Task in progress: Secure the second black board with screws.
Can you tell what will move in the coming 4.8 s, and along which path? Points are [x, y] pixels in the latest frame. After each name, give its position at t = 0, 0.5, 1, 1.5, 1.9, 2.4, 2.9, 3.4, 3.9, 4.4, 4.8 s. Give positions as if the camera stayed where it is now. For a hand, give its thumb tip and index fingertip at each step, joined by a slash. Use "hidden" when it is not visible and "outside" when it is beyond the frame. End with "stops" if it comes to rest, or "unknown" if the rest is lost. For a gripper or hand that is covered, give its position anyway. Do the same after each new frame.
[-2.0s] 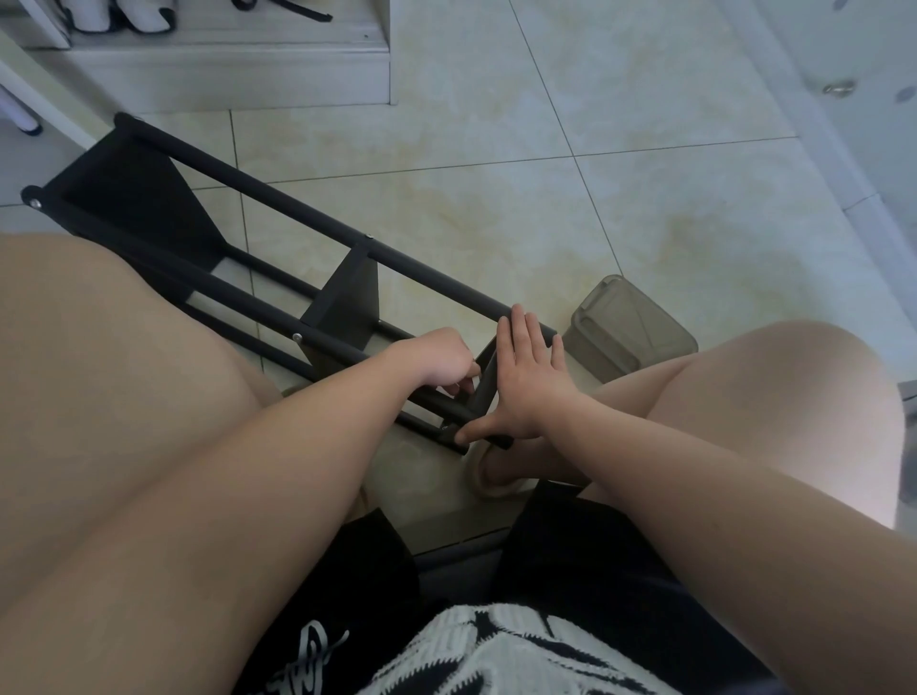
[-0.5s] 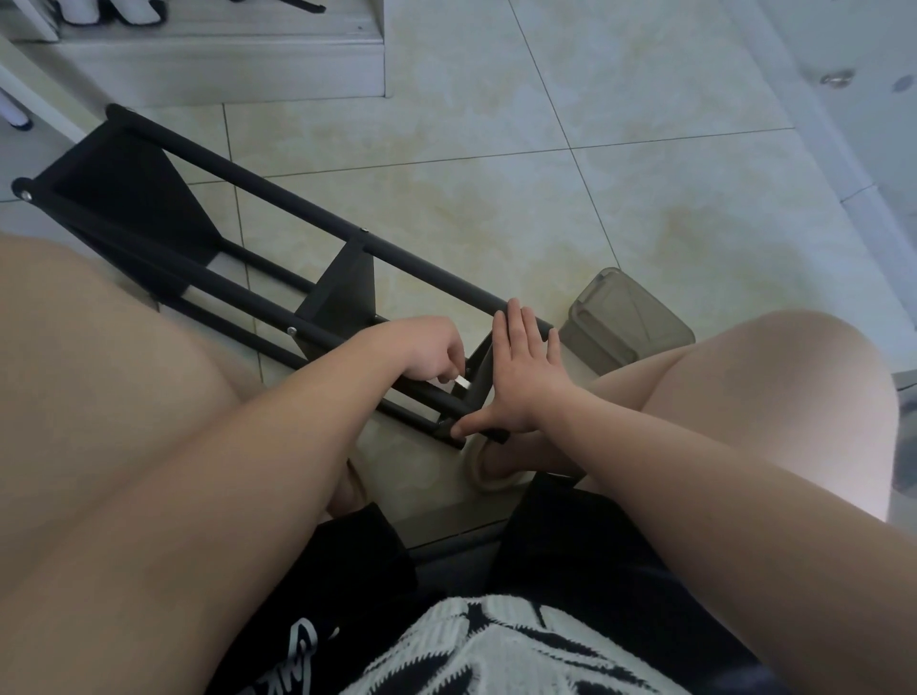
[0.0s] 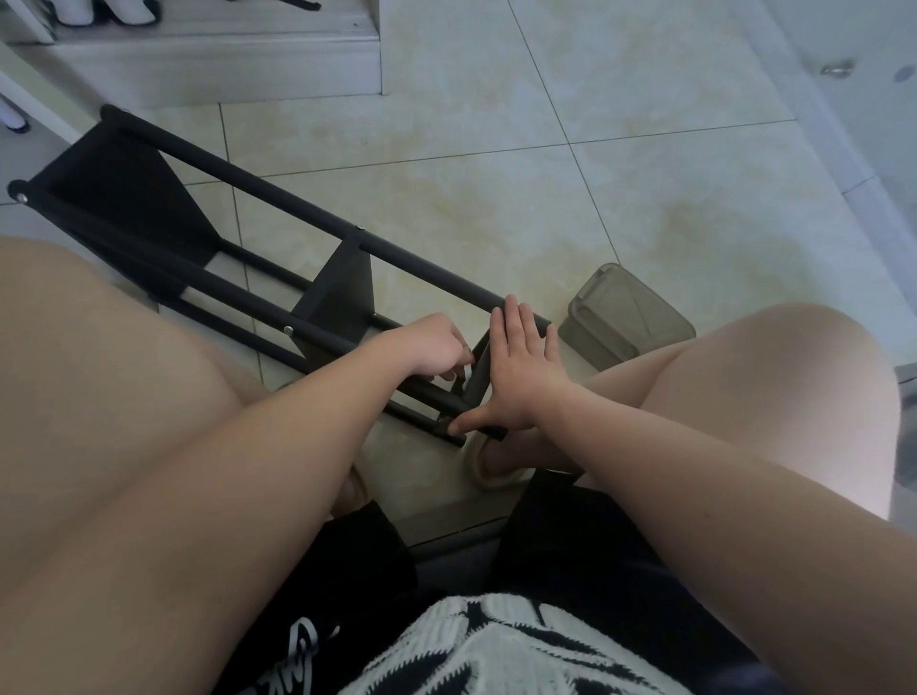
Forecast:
left hand: [467, 354]/[469, 368] [470, 353]/[472, 362] [471, 357]/[471, 372] [463, 358]/[466, 379] [457, 364]/[459, 384] [451, 364]/[454, 384] [446, 374]/[445, 387] [436, 362]/[444, 366] [465, 361]/[468, 372] stops

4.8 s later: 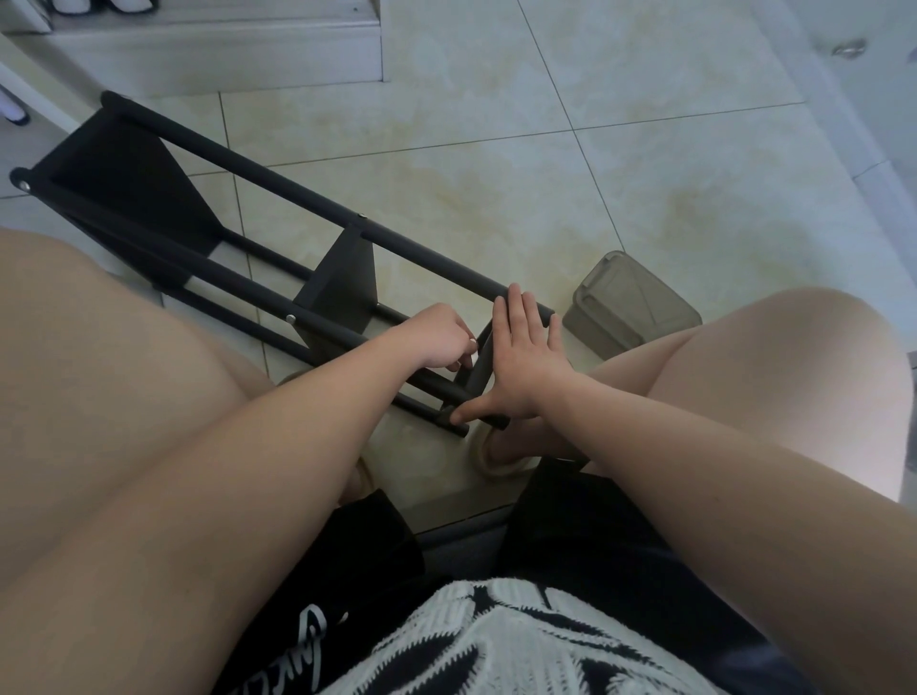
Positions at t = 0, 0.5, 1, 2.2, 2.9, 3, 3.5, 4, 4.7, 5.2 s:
black three-tier shelf rack: [317, 274] [317, 273] [316, 274] [318, 273] [312, 269] [326, 264] [365, 252] [410, 256] [419, 273] [417, 264]
small silver wrench: [473, 353] [471, 359] [467, 364] [449, 351] [360, 276] [377, 277] [391, 253] [395, 257] [395, 271] [404, 293]
left hand: [470, 343]/[475, 357] [462, 350]/[469, 370] [457, 358]/[461, 368] [419, 338]/[420, 350] [329, 278]/[336, 284] [351, 276]/[358, 282] [374, 245]/[382, 258] [364, 254]/[375, 261] [365, 276]/[375, 277] [374, 293]/[382, 304]
right hand: [446, 418]/[503, 295] [446, 418]/[503, 295] [447, 418]/[502, 295] [446, 390]/[496, 300] [423, 367]/[431, 352] [450, 345]/[453, 332] [518, 278]/[516, 269] [479, 296]/[484, 272] [444, 316]/[466, 251] [434, 315]/[442, 218]

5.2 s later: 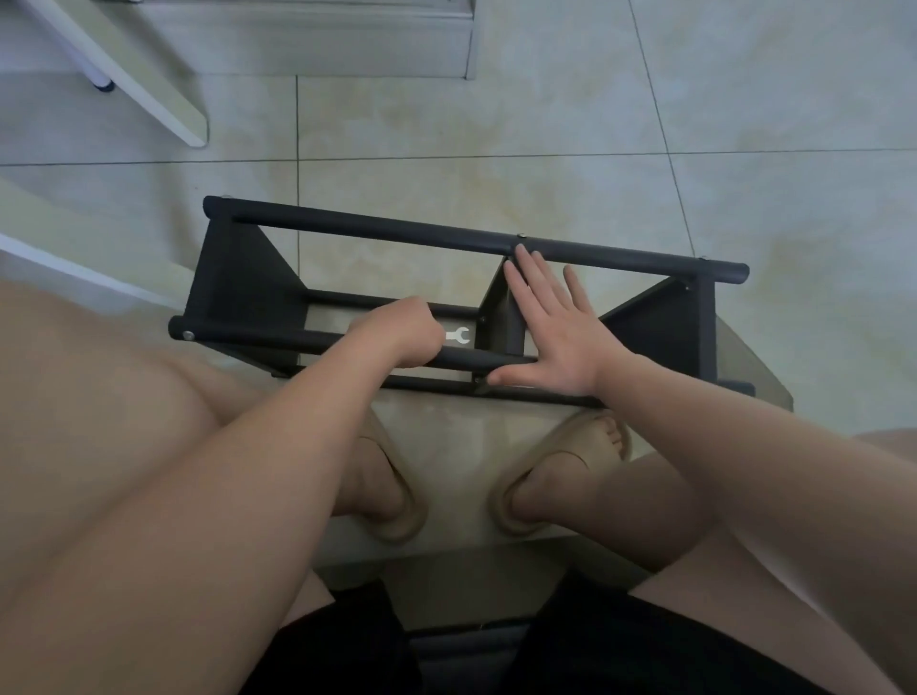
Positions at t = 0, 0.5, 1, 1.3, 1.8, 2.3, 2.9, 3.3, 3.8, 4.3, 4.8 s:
small silver wrench: [453, 335] [490, 330] [496, 323] [496, 328] [499, 318] [499, 316] [501, 317] [499, 323] [494, 330] [492, 337] [491, 343]
left hand: [420, 332]/[427, 344] [482, 330]/[489, 333] [502, 308]/[498, 323] [498, 313]/[501, 320] [500, 306]/[501, 314] [499, 302]/[504, 312] [502, 303]/[504, 313] [496, 307]/[498, 321] [488, 312]/[491, 327] [481, 330]/[482, 344] [482, 343]/[483, 350]
right hand: [483, 374]/[510, 260] [488, 376]/[523, 256] [492, 372]/[539, 256] [490, 372]/[543, 259] [491, 370]/[545, 257] [493, 370]/[544, 259] [493, 372]/[557, 251] [493, 372]/[551, 256] stops

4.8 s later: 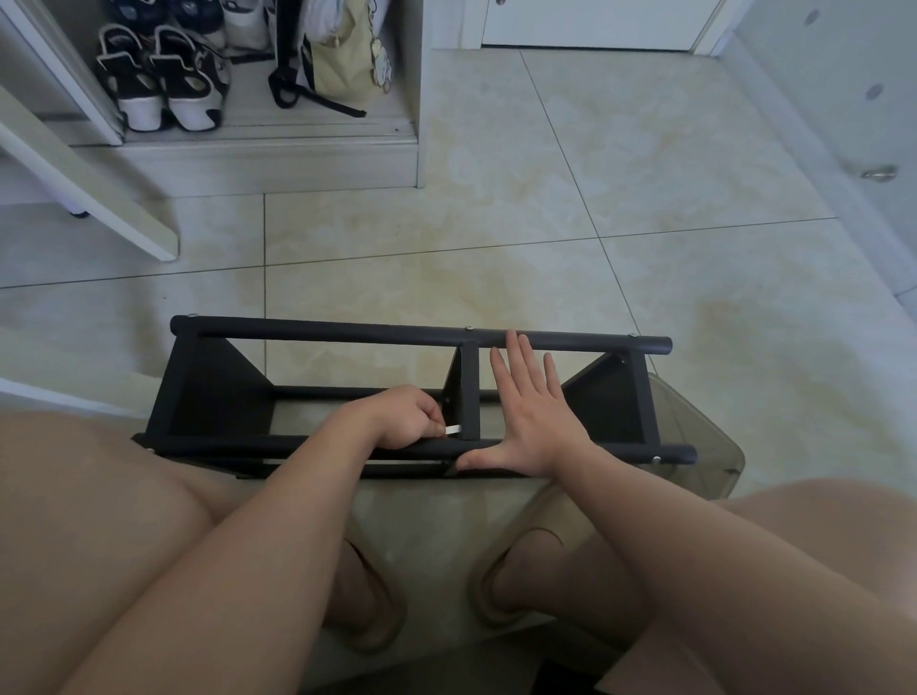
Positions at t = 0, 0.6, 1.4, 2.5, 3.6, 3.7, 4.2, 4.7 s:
small silver wrench: [450, 430] [452, 412] [456, 399] [456, 407] [452, 418] [452, 420] [453, 424] [454, 414]
left hand: [441, 430]/[442, 438] [446, 412]/[451, 415] [455, 388]/[459, 394] [450, 395]/[453, 405] [441, 413]/[445, 424] [441, 416]/[445, 427] [445, 424]/[449, 433] [446, 413]/[457, 412]
right hand: [450, 461]/[495, 345] [455, 464]/[457, 339] stops

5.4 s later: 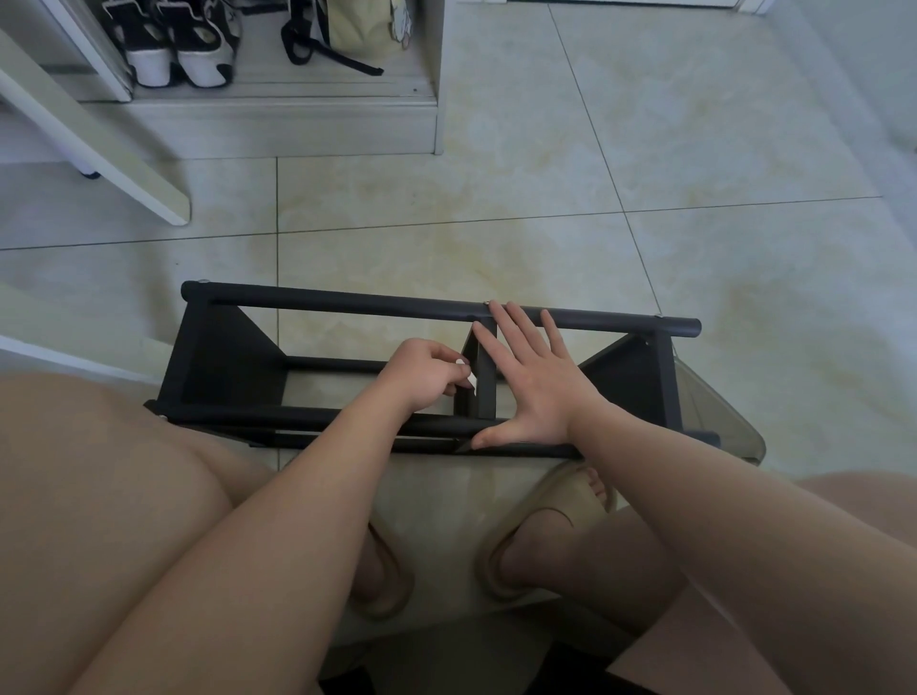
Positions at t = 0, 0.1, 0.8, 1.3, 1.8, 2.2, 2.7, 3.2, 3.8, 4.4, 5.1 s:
small silver wrench: [470, 377] [471, 378] [471, 384] [470, 389] [468, 393] [467, 400] [462, 396] [470, 395] [468, 384] stops
left hand: [467, 365]/[467, 364] [468, 368]/[468, 367] [468, 371]/[468, 373] [462, 375]/[468, 387] [458, 386]/[464, 399] [456, 399]/[462, 409] [451, 395]/[456, 401] [464, 386]/[467, 391] [469, 372]/[468, 374] [469, 368]/[469, 369] [463, 371]/[467, 385]

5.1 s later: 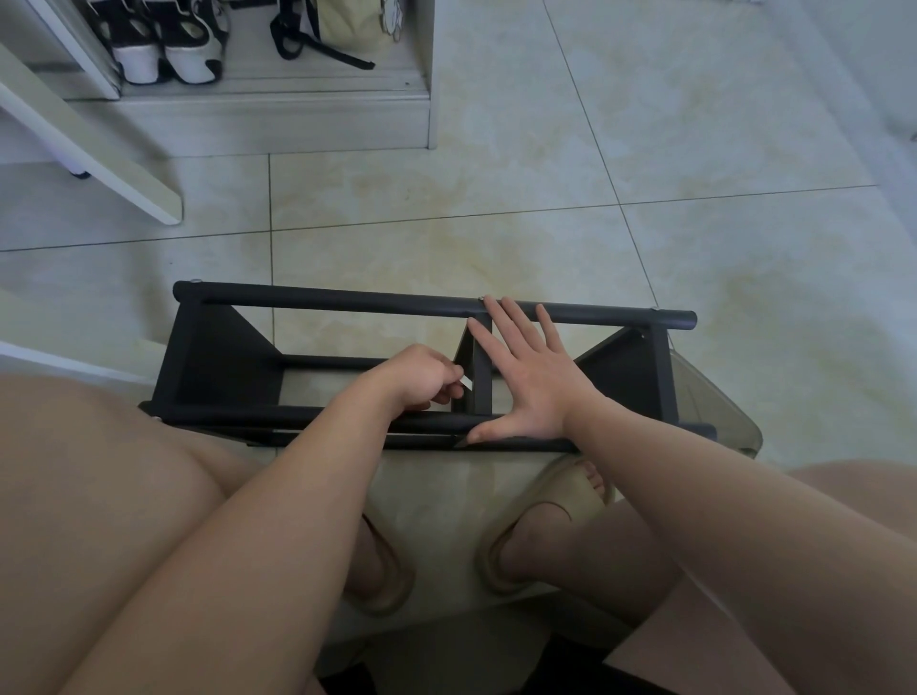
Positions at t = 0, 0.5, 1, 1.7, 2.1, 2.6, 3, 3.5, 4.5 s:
black three-tier shelf rack: [446, 367] [446, 366] [446, 367] [446, 373] [451, 368] [439, 309] [424, 271] [430, 313] [426, 306]
small silver wrench: [464, 381] [463, 388] [464, 396] [448, 316] [444, 281] [430, 229] [422, 270] [424, 353] [417, 347]
left hand: [459, 367]/[463, 381] [454, 377]/[457, 397] [454, 390]/[459, 406] [417, 312]/[417, 328] [418, 275]/[415, 293] [416, 230]/[411, 239] [400, 272]/[397, 269] [406, 358]/[403, 359] [415, 343]/[413, 349]
right hand: [463, 434]/[473, 316] [463, 434]/[474, 316] [463, 434]/[474, 316] [495, 354]/[499, 287] [517, 314]/[519, 307] [499, 250]/[511, 253] [485, 311]/[496, 308] [491, 394]/[498, 379] [446, 390]/[458, 317]

